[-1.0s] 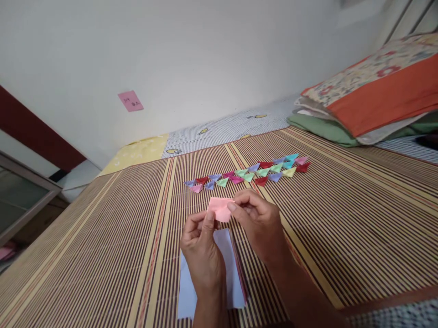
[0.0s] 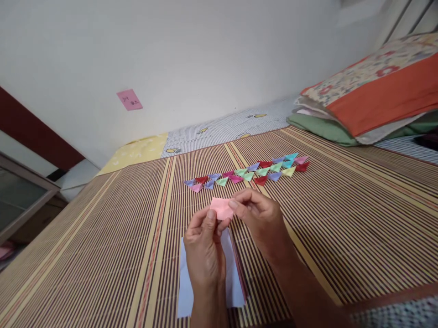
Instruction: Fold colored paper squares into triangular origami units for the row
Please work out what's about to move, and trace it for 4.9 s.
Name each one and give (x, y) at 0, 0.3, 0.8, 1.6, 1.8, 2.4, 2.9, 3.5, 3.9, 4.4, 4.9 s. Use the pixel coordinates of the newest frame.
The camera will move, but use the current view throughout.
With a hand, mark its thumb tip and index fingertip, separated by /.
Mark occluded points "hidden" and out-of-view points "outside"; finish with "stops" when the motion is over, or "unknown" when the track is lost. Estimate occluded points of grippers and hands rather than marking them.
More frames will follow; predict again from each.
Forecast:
pink origami paper: (222, 209) (219, 210) (219, 216) (221, 218) (222, 216) (225, 200) (214, 211) (214, 215) (218, 218) (229, 227) (236, 226)
left hand: (217, 209)/(211, 209) (212, 210)/(207, 210) (219, 210)/(218, 214) (216, 210)/(218, 229) (214, 210)/(217, 224) (214, 212)/(205, 215) (205, 212)/(203, 216) (206, 211)/(198, 210) (209, 210)/(208, 214) (223, 212)/(223, 218) (231, 221)/(226, 219)
right hand: (231, 201)/(235, 208) (230, 204)/(233, 212) (228, 207)/(233, 209) (226, 214)/(230, 225) (226, 211)/(231, 223) (233, 202)/(238, 216) (218, 221)/(222, 230) (223, 213)/(221, 211) (227, 209)/(221, 212) (226, 211)/(225, 218) (233, 209)/(233, 216)

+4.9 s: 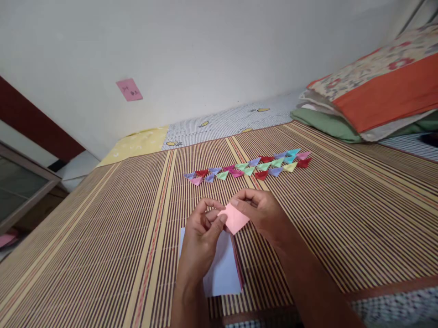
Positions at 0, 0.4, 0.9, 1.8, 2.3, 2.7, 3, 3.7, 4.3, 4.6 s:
pink origami paper: (235, 218) (239, 227) (214, 215) (216, 215) (213, 212) (217, 211) (220, 209) (218, 219) (222, 220) (224, 220)
left hand: (230, 213)/(224, 211) (230, 219)/(236, 215) (210, 208)/(214, 204) (212, 207)/(216, 203) (212, 208)/(214, 202) (214, 208)/(218, 200) (215, 203)/(218, 194) (218, 208)/(218, 204) (219, 207)/(225, 208) (222, 210)/(227, 204)
right hand: (232, 202)/(232, 208) (231, 208)/(234, 216) (221, 219)/(212, 220) (214, 227)/(213, 217) (216, 214)/(213, 219) (220, 206)/(219, 217) (223, 204)/(223, 217) (219, 209)/(217, 221) (228, 207)/(227, 216) (226, 208)/(229, 215)

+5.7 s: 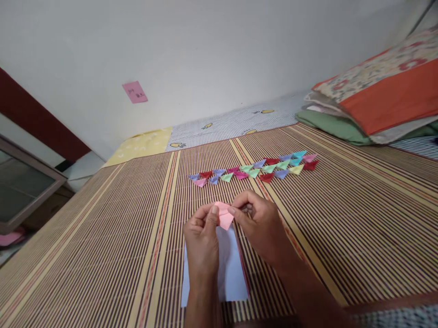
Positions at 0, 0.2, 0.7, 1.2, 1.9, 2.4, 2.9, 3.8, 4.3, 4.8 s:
pink origami paper: (224, 215) (226, 217) (232, 215) (239, 217) (227, 211) (232, 217) (232, 216) (240, 219) (231, 202) (223, 205)
left hand: (219, 205)/(222, 205) (221, 205)/(224, 207) (239, 211)/(238, 210) (236, 208)/(244, 218) (222, 204)/(229, 217) (231, 208)/(238, 221) (224, 206)/(231, 224) (234, 208)/(235, 221) (226, 205)/(224, 209) (226, 207)/(223, 209)
right hand: (231, 206)/(234, 213) (230, 207)/(228, 201) (235, 201)/(234, 207) (236, 199)/(237, 204) (232, 206)/(235, 213) (239, 210)/(242, 223) (238, 208)/(244, 220) (239, 206)/(245, 218) (235, 206)/(239, 213) (235, 208)/(236, 212)

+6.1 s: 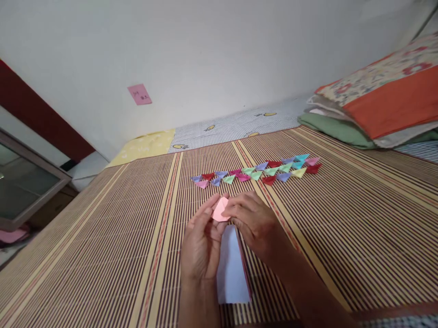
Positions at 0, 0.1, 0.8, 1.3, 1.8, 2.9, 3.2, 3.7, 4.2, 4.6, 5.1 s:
pink origami paper: (221, 210) (220, 211) (221, 211) (227, 210) (230, 208) (232, 213) (235, 213) (223, 208) stops
left hand: (215, 208)/(218, 196) (214, 207)/(216, 197) (220, 207)/(215, 197) (223, 206)/(225, 196) (227, 206)/(225, 195) (240, 212)/(232, 201) (236, 209)/(237, 206) (220, 205)/(218, 207) (225, 205)/(223, 208) (225, 206)/(222, 207) (225, 205)/(224, 210)
right hand: (230, 212)/(221, 218) (230, 214)/(220, 220) (225, 214)/(225, 224) (232, 210)/(228, 219) (233, 207)/(233, 216) (239, 203)/(238, 210) (239, 202)/(240, 208) (235, 207)/(238, 210) (234, 208)/(237, 214) (234, 209)/(239, 211) (236, 209)/(243, 220)

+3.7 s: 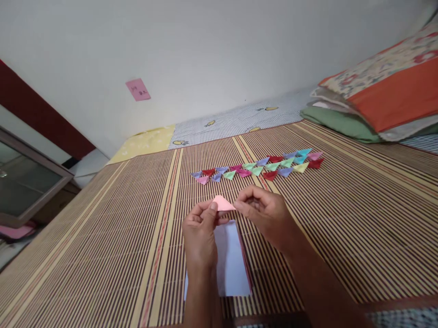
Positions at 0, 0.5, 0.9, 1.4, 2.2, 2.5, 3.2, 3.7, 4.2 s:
pink origami paper: (222, 203) (225, 203) (225, 203) (226, 203) (227, 202) (227, 204) (230, 214) (229, 212) (233, 214)
left hand: (219, 201)/(217, 203) (224, 200)/(222, 204) (225, 201)/(221, 203) (224, 201)/(223, 206) (224, 202)/(224, 199) (223, 201)/(222, 203) (229, 207)/(227, 205) (224, 204)/(224, 210) (229, 207)/(228, 215)
right hand: (234, 203)/(237, 206) (234, 204)/(237, 210) (234, 204)/(238, 207) (235, 205)/(243, 215) (237, 198)/(231, 202) (235, 200)/(231, 203) (233, 204)/(234, 212) (238, 198)/(239, 210) (237, 201)/(240, 220)

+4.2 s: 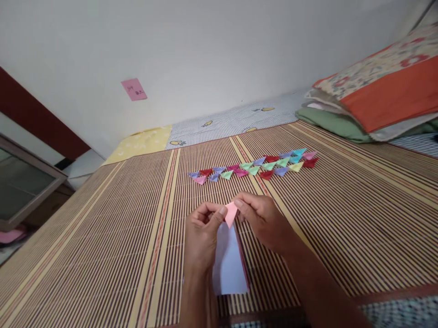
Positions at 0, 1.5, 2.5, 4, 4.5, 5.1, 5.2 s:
pink origami paper: (231, 213) (215, 198) (231, 202) (222, 204) (226, 204) (225, 209) (223, 209)
left hand: (227, 207)/(226, 214) (213, 200)/(213, 209) (225, 203)/(225, 211) (217, 200)/(216, 211) (224, 200)/(224, 201) (222, 199)/(226, 200) (219, 198)/(224, 198)
right hand: (235, 200)/(238, 219) (225, 208)/(228, 220) (236, 198)/(236, 210) (229, 205)/(233, 215) (234, 204)/(229, 209) (234, 205)/(222, 204) (231, 204)/(226, 205)

